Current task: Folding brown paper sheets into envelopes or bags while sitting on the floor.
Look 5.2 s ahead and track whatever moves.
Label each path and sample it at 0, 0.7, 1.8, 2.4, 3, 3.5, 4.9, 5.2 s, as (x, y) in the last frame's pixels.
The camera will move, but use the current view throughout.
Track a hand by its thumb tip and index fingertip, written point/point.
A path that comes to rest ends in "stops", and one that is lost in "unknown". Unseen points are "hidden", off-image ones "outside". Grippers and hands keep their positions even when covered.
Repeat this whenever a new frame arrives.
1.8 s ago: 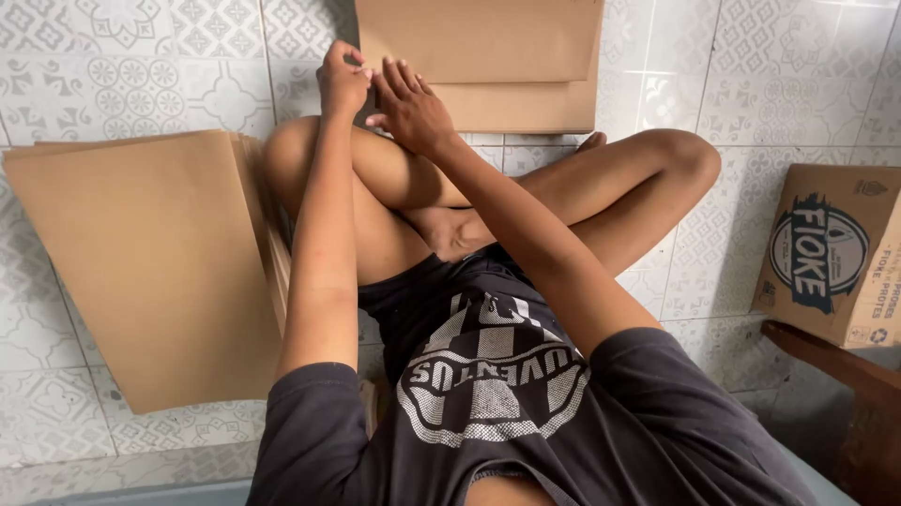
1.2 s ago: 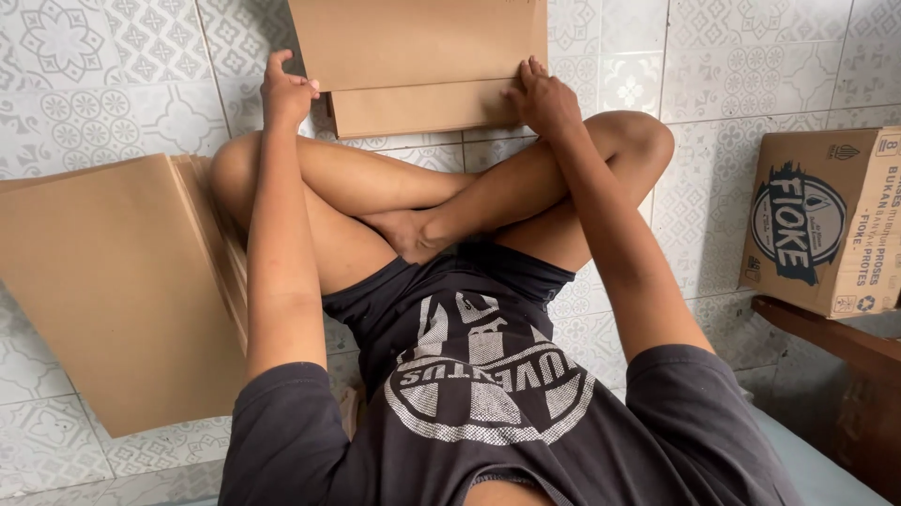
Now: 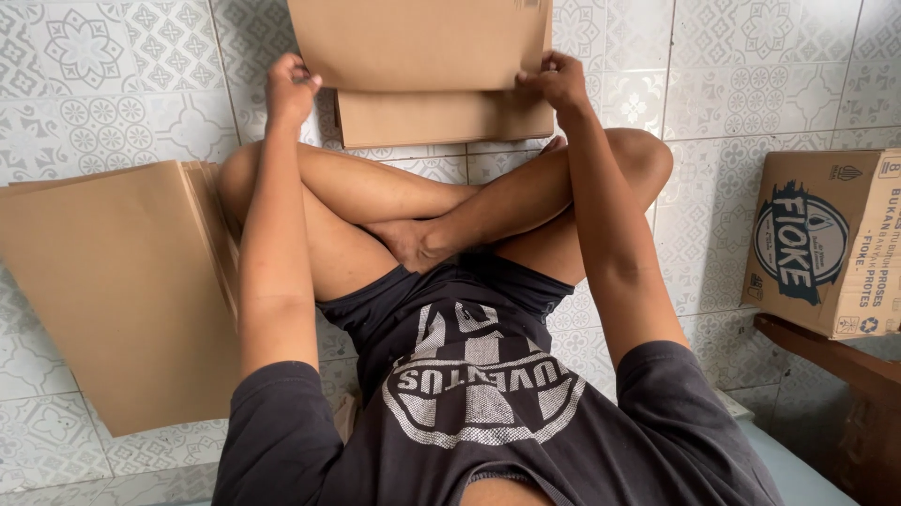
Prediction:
brown paper sheet: (420, 42) (428, 64) (423, 59) stops
left hand: (314, 82)/(313, 68) outside (323, 93)/(312, 32) (328, 97)/(322, 44) (323, 84)/(318, 62) (313, 78)/(337, 59) (344, 90)/(347, 79) (356, 86)/(354, 85)
right hand: (521, 77)/(531, 70) outside (515, 85)/(512, 44) (512, 86)/(514, 46) (509, 85)/(511, 61) (475, 96)/(493, 57) (500, 97)/(473, 66) (444, 98)/(460, 64)

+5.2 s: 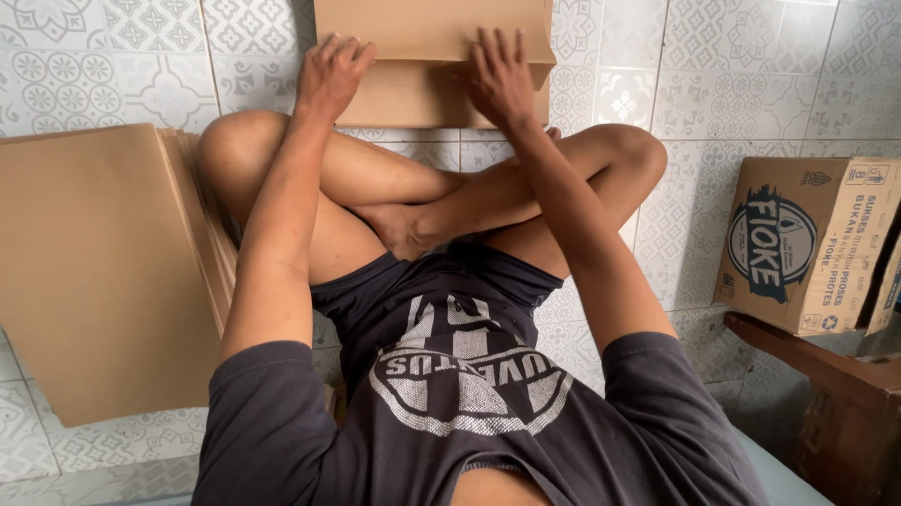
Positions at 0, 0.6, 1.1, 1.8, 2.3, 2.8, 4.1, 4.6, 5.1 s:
brown paper sheet: (434, 34) (443, 36) (448, 43) (441, 48) (425, 46) (404, 45) (419, 55) (200, 168) (104, 204)
left hand: (364, 57)/(363, 55) (359, 63)/(375, 57) (395, 109)/(401, 67) (401, 109)/(379, 68) (324, 77)/(320, 60) (303, 77)/(295, 55) (370, 62)/(339, 7) (164, 106)/(158, 59) unknown
right hand: (452, 77)/(471, 43) (536, 65)/(515, 47) (481, 112)/(491, 54) (473, 116)/(484, 57) (457, 96)/(487, 39) (364, 127)/(367, 65) (505, 61)/(542, 19) (367, 139)/(367, 100) (233, 225)/(219, 146)

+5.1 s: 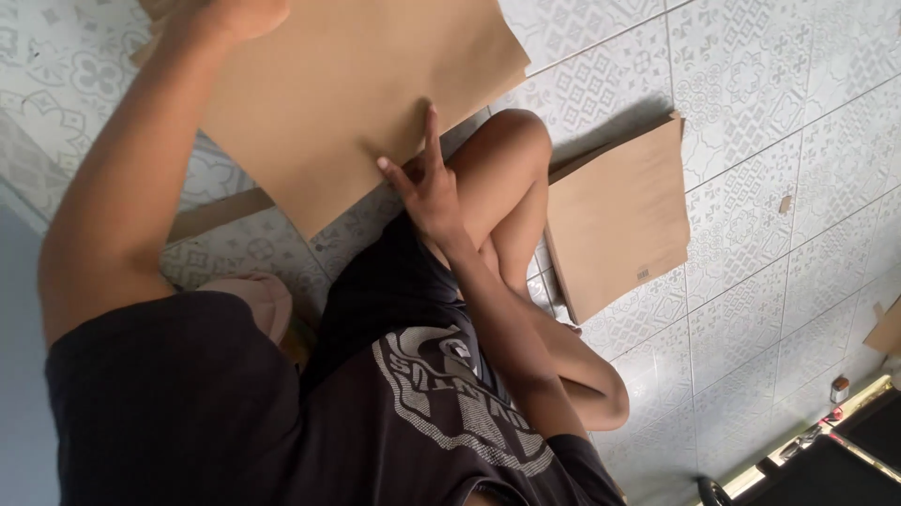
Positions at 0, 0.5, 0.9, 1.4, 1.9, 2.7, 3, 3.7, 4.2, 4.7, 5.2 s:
brown paper sheet: (359, 84) (316, 99) (254, 86) (297, 96) stops
brown paper sheet: (619, 218) (619, 218) (619, 218) (619, 218) (599, 150) (607, 141) (609, 144) (613, 148) (602, 158) (587, 161) (605, 163)
right hand: (383, 170)/(438, 112) (331, 158)/(381, 107) (347, 154)/(410, 83) (617, 205)/(631, 199) (602, 218)/(618, 219) (601, 214)/(611, 220) (597, 214)/(612, 219) (597, 216)/(612, 226) (596, 222)/(621, 218) (610, 222)/(618, 219) (627, 214)/(649, 215)

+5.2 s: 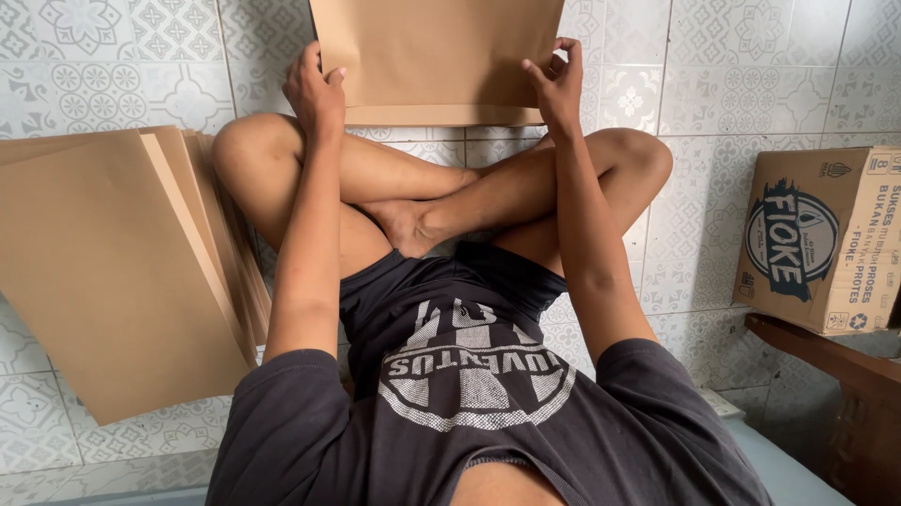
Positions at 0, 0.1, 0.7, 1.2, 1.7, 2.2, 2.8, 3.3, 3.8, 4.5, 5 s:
left hand: (340, 72)/(324, 49) (344, 76)/(330, 43) (340, 69)/(335, 23) (343, 72)/(329, 19) (344, 73)/(337, 38) (343, 60)/(333, 54) (354, 69)/(344, 67) (346, 59)/(336, 58) (347, 64)/(335, 60) (353, 60)/(350, 60) (351, 59)/(349, 65)
right hand: (527, 65)/(551, 45) (518, 72)/(545, 44) (532, 70)/(547, 16) (525, 93)/(537, 38) (531, 77)/(540, 45) (517, 66)/(535, 38) (419, 76)/(419, 63) (524, 70)/(548, 34) (523, 83)/(536, 47) (494, 82)/(510, 45) (471, 76)/(469, 70)

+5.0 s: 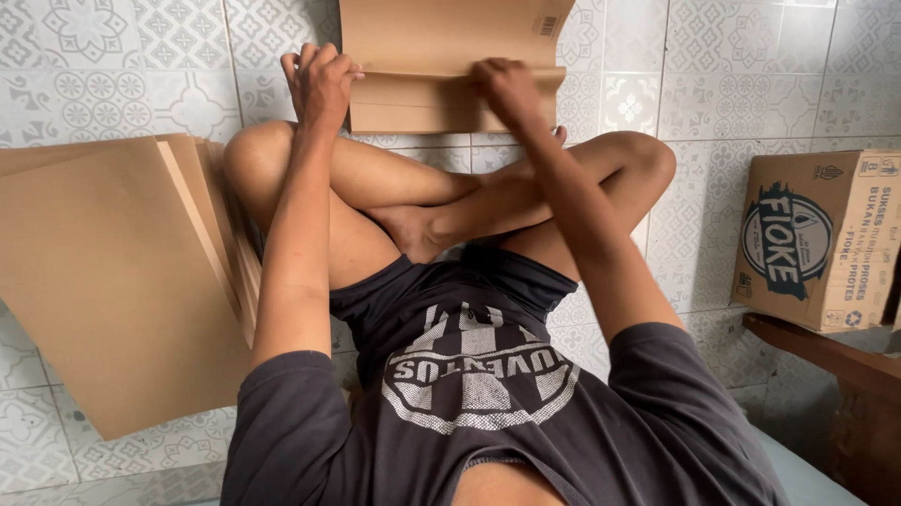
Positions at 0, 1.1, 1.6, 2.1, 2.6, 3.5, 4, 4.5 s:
brown paper sheet: (450, 48) (442, 49) (439, 53) (444, 63) (446, 68) (443, 67) (442, 65) (430, 71)
left hand: (357, 65)/(354, 71) (375, 80)/(377, 85) (369, 77)/(377, 79) (396, 104)/(404, 74) (396, 120)/(407, 91) (340, 104)/(332, 85) (334, 101)/(325, 80) (327, 102)/(315, 80)
right hand: (474, 80)/(472, 74) (400, 88)/(409, 69) (514, 85)/(513, 78) (506, 110)/(489, 78) (484, 133)/(488, 81) (483, 123)/(496, 68) (346, 139)/(346, 94) (509, 130)/(530, 90)

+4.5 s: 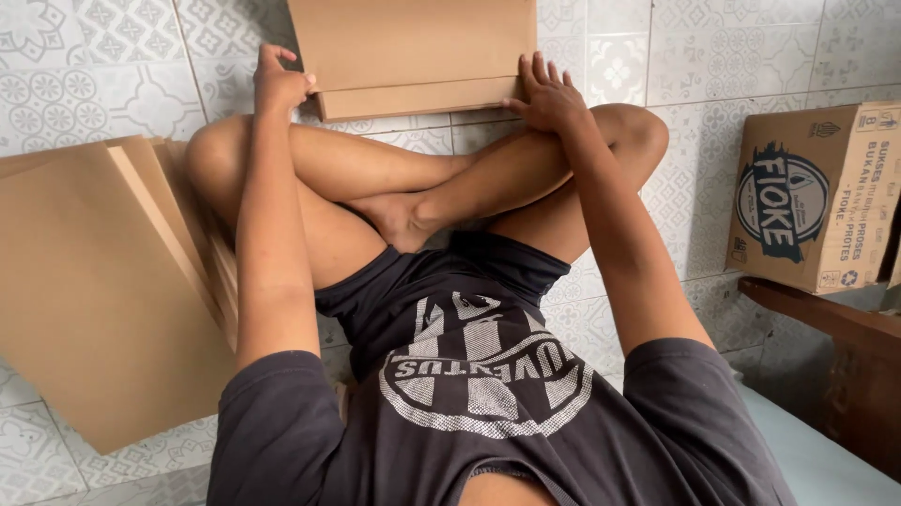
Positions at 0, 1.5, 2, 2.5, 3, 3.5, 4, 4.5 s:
brown paper sheet: (415, 41) (412, 13) (419, 44) (419, 58) (411, 15) (414, 15) (419, 16) (421, 17)
left hand: (307, 79)/(292, 56) (303, 56)/(298, 26) outside outside (305, 56)/outside (314, 52)/outside (319, 43)/(321, 16) (348, 53)/(355, 29)
right hand: (503, 102)/(523, 57) (519, 58)/(525, 42) outside (570, 32)/outside (516, 47)/outside (516, 41)/(521, 6) (499, 61)/(513, 20) (483, 59)/(474, 24)

